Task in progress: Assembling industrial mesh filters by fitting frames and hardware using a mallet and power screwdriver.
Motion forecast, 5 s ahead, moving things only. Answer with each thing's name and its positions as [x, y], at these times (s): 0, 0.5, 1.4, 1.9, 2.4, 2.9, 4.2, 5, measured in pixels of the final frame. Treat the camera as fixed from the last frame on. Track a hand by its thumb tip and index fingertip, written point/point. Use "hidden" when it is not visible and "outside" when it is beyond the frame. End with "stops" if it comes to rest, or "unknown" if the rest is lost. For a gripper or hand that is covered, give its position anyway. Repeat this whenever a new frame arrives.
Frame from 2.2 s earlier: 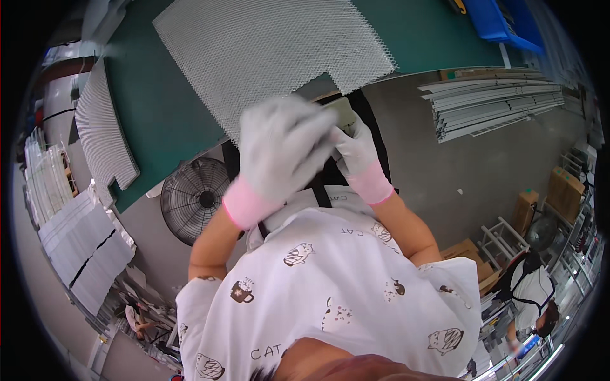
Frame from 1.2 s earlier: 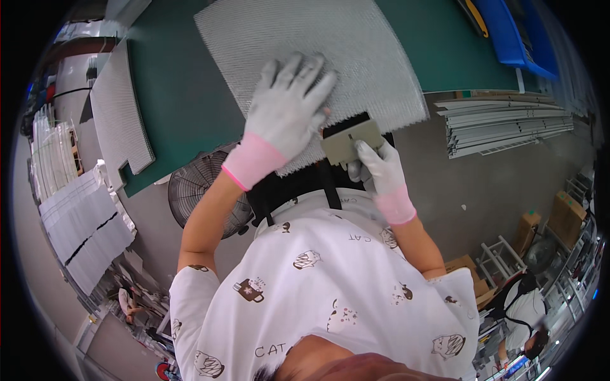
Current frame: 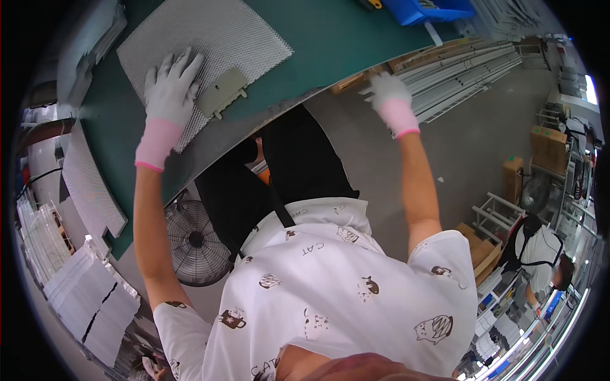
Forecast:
bendable aluminum frame strip: hidden [447, 88] [237, 287] [298, 235] [304, 230] [304, 232] [302, 235] [308, 233]
left hand: [197, 86]/[199, 56] [234, 128]/[222, 91] [61, 229]/[60, 202] [163, 146]/[161, 128] [166, 138]/[164, 123] [152, 138]/[163, 131] [153, 134]/[169, 126] [155, 132]/[169, 133]
right hand: [372, 94]/[365, 82] [417, 100]/[412, 86] [538, 38]/outside [287, 15]/[295, 18] [292, 42]/[295, 33] [299, 43]/[299, 32] [299, 46]/[299, 40] [306, 52]/[307, 43]

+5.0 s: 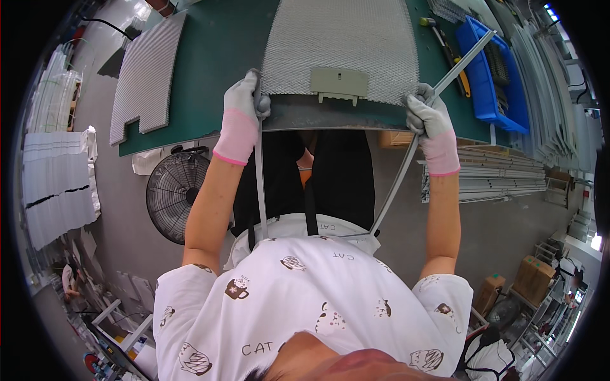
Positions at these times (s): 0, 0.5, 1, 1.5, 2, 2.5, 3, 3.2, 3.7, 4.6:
bendable aluminum frame strip: [329, 236] [345, 239] stops
left hand: [252, 71]/[263, 81] [261, 69]/[271, 79] [260, 69]/[271, 80] [257, 70]/[267, 78] [263, 82]/[266, 81] [253, 71]/[264, 76] [252, 67]/[264, 74] [264, 76]/[266, 80] [256, 77]/[265, 80] [264, 89]/[254, 73]

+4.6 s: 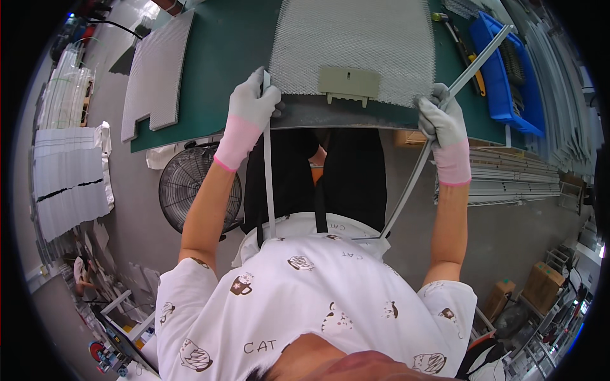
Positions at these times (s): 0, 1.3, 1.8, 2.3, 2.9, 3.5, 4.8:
notched metal mesh sheet: [354, 42] [347, 38] [346, 38] [341, 43] [316, 34] hidden outside
olive-gray latch plate: [349, 82] [343, 81] [342, 80] [343, 94] [312, 116] outside [336, 18]
bendable aluminum frame strip: [351, 238] [356, 242] [358, 242] [358, 243] [356, 245] [360, 80] [341, 62]
left hand: [273, 87]/[264, 70] [272, 76]/[277, 76] [265, 76]/[270, 75] [278, 80]/[282, 83] [216, 107]/[226, 91] outside outside
right hand: [421, 97]/[425, 92] [424, 79]/[416, 86] [411, 76]/[398, 71] [405, 94]/[399, 74] [405, 79]/[392, 53] unknown

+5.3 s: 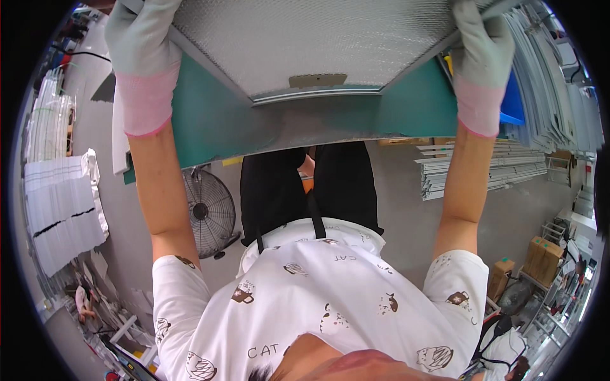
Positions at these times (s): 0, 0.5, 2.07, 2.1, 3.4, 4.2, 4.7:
notched metal mesh sheet: [315, 29] [313, 48] [320, 14] [320, 13] outside [333, 0] [342, 4]
olive-gray latch plate: [317, 81] [316, 93] [311, 96] [312, 98] [314, 95] [320, 94] [330, 94]
bendable aluminum frame strip: [317, 94] [316, 99] [308, 104] [310, 106] [314, 104] [320, 103] [330, 103]
left hand: [166, 12]/outside [193, 42]/[183, 20] [216, 17]/[215, 7] [208, 3]/outside unknown
right hand: [502, 13]/outside [440, 40]/[441, 40] outside outside unknown

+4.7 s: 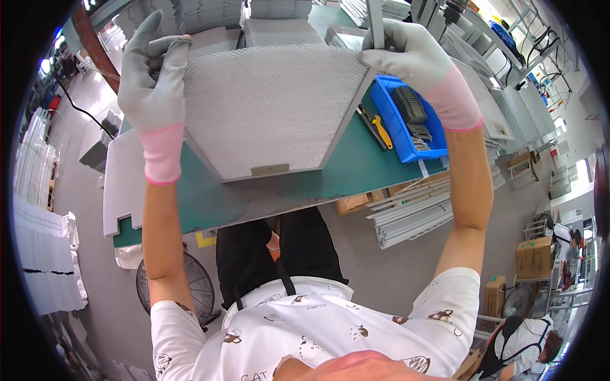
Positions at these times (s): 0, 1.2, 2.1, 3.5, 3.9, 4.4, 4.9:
notched metal mesh sheet: [272, 110] [273, 110] [274, 108] [238, 128] [241, 114] [237, 116] [236, 123]
olive-gray latch plate: [270, 170] [276, 172] [271, 171] [231, 182] [240, 178] stops
bendable aluminum frame strip: [271, 175] [278, 178] [273, 177] [231, 188] [239, 184] stops
left hand: [182, 42]/[159, 20] [176, 53]/[149, 27] [175, 70]/[178, 53] [172, 88]/[139, 73] [157, 75]/[154, 60] [158, 87]/[153, 70] [156, 91]/[150, 70]
right hand: [363, 60]/[363, 51] [361, 56]/[354, 45] [353, 28]/[336, 17] [228, 76]/[231, 61] [213, 62]/[214, 48] [202, 62]/[182, 59] [195, 77]/[191, 64]

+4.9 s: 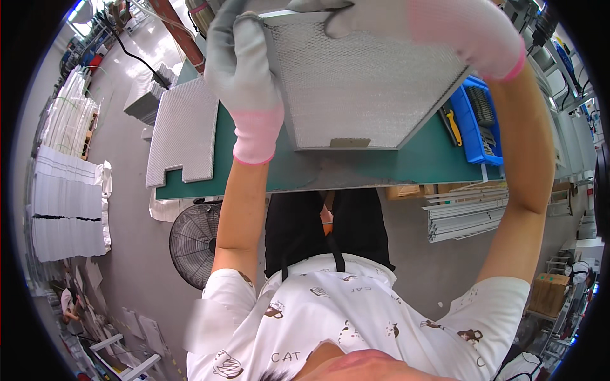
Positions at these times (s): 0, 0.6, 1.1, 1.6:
notched metal mesh sheet: [357, 84] [343, 83] [280, 85] [278, 70]
olive-gray latch plate: [350, 143] [282, 107] [235, 87] [235, 70]
bendable aluminum frame strip: [347, 149] [223, 42] [227, 85] [226, 67]
black-handled mallet: [447, 128] [447, 128] [432, 98] [452, 97]
left hand: [266, 27]/[256, 5] [354, 41]/[360, 6] [375, 94]/[367, 68] [367, 64]/[355, 48]
right hand: [320, 23]/[309, 11] [381, 67]/[384, 32] [440, 123]/[444, 109] [448, 125]/[434, 117]

